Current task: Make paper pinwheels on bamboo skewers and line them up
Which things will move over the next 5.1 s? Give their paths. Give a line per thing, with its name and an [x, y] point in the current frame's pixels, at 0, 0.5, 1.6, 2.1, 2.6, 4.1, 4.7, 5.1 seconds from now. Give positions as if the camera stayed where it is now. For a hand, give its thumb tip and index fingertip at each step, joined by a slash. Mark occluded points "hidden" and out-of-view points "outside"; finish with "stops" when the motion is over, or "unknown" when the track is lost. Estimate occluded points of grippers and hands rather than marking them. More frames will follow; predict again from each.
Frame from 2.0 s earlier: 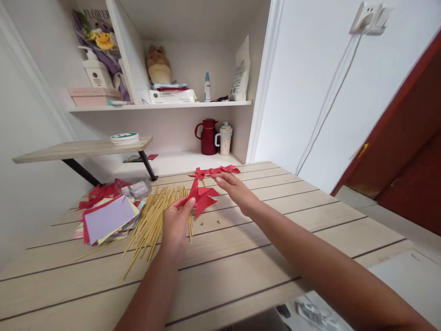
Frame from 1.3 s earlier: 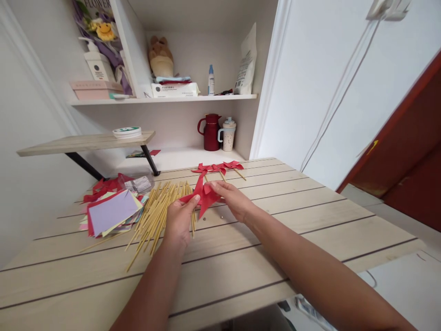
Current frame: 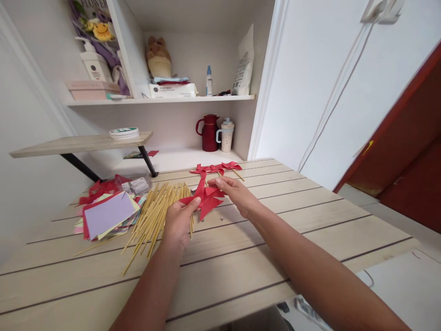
left hand: [203, 198]/[201, 200] [204, 199]/[202, 203] [202, 199]/[199, 201] [203, 198]/[201, 201] [206, 199]/[204, 200] [211, 198]/[209, 193] [209, 198]/[205, 193] [207, 196]/[204, 192]
right hand: [212, 182]/[211, 186] [211, 193]/[215, 193] [210, 192]/[215, 188] [208, 196]/[216, 194] [207, 198]/[211, 186] [210, 195]/[213, 194] [208, 196]/[214, 196] [212, 187]/[216, 189]

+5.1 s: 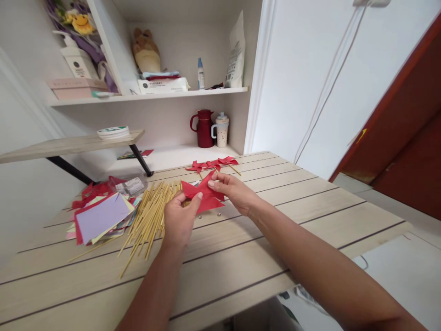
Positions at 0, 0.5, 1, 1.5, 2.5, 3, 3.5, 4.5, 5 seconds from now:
right hand: [207, 183]/[211, 186] [208, 187]/[206, 185] [208, 185]/[209, 181] [207, 190]/[208, 187] [203, 192]/[213, 193] [203, 192]/[207, 195] [202, 191]/[209, 195] [203, 191]/[214, 191] [202, 194]/[211, 190]

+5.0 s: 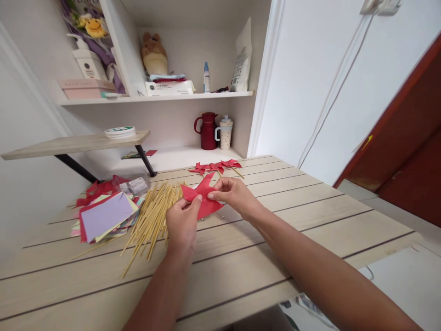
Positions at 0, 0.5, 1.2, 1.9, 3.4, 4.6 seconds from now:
red paper pinwheel: [203, 196] [208, 195] [208, 195] [207, 195] [201, 191] [191, 191]
left hand: [202, 196]/[200, 196] [205, 196]/[202, 194] [206, 196]/[204, 193] [207, 196]/[205, 193] [200, 194]/[197, 192] [189, 193]/[186, 190]
right hand: [207, 196]/[215, 192] [213, 188]/[208, 188] [209, 193]/[214, 192] [208, 195]/[215, 196] [218, 181]/[219, 186] [223, 222]/[223, 214]

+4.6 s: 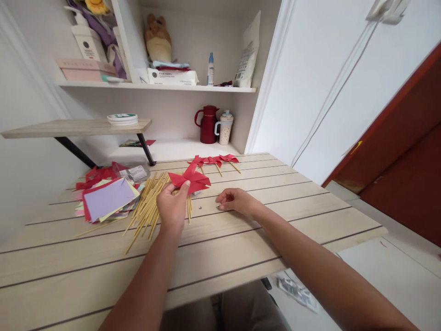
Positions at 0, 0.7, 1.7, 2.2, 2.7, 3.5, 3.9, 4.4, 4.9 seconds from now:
red paper pinwheel: [191, 180] [192, 180] [193, 181] [195, 182] [207, 183] [211, 186] [212, 187] stops
small metal thumbtack: [218, 205] [217, 205] [216, 205] [223, 186] [220, 190] [219, 189] hidden hidden hidden
left hand: [189, 182]/[185, 180] [191, 182]/[188, 180] [192, 182]/[189, 180] [194, 183]/[190, 180] [204, 186]/[203, 184] [208, 187]/[206, 187] [209, 188]/[207, 189] stops
right hand: [218, 210]/[219, 204] [220, 209]/[218, 207] [216, 208]/[216, 208] [222, 187]/[223, 189] [217, 191]/[219, 193] stops

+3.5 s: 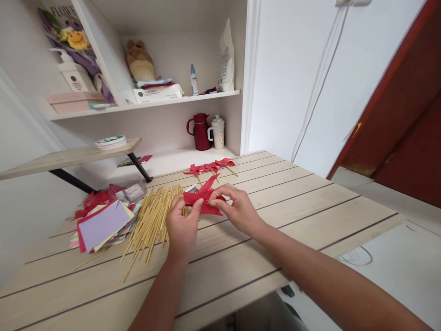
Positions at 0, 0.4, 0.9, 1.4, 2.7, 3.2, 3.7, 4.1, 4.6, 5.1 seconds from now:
red paper pinwheel: [203, 199] [204, 199] [205, 198] [207, 199] [209, 199] [205, 199] [209, 202] [211, 202] [211, 202] [214, 206]
left hand: [200, 199]/[199, 199] [202, 200]/[200, 201] [203, 201]/[203, 202] [203, 202]/[203, 202] [203, 202]/[203, 204] [199, 200]/[198, 200] [202, 201]/[201, 202] [203, 202]/[203, 203] [196, 206]/[206, 206] [197, 209]/[210, 207]
right hand: [211, 200]/[212, 205] [212, 200]/[212, 204] [211, 200]/[212, 204] [211, 199]/[212, 205] [211, 197]/[211, 197] [212, 198]/[211, 201] [210, 201]/[210, 203] [210, 199]/[214, 199] [210, 201]/[207, 191] [211, 202]/[208, 181]

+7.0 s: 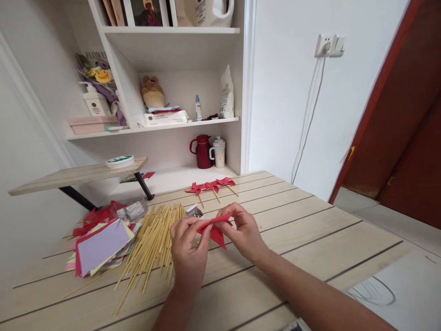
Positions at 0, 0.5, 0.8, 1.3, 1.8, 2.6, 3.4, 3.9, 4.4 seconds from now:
red paper pinwheel: [214, 227] [220, 232] [220, 234] [214, 223] [220, 217] [216, 230] stops
left hand: [207, 225]/[209, 223] [205, 230]/[213, 228] [203, 231]/[214, 229] [206, 222]/[203, 215] [182, 214]/[189, 214] [113, 275]/[121, 274] [146, 258]/[142, 264] [138, 263]/[137, 271] [148, 254]/[144, 258]
right hand: [219, 221]/[222, 221] [219, 226]/[219, 226] [219, 226]/[217, 229] [214, 219]/[220, 219] [219, 212]/[227, 213] [213, 226]/[220, 225] stops

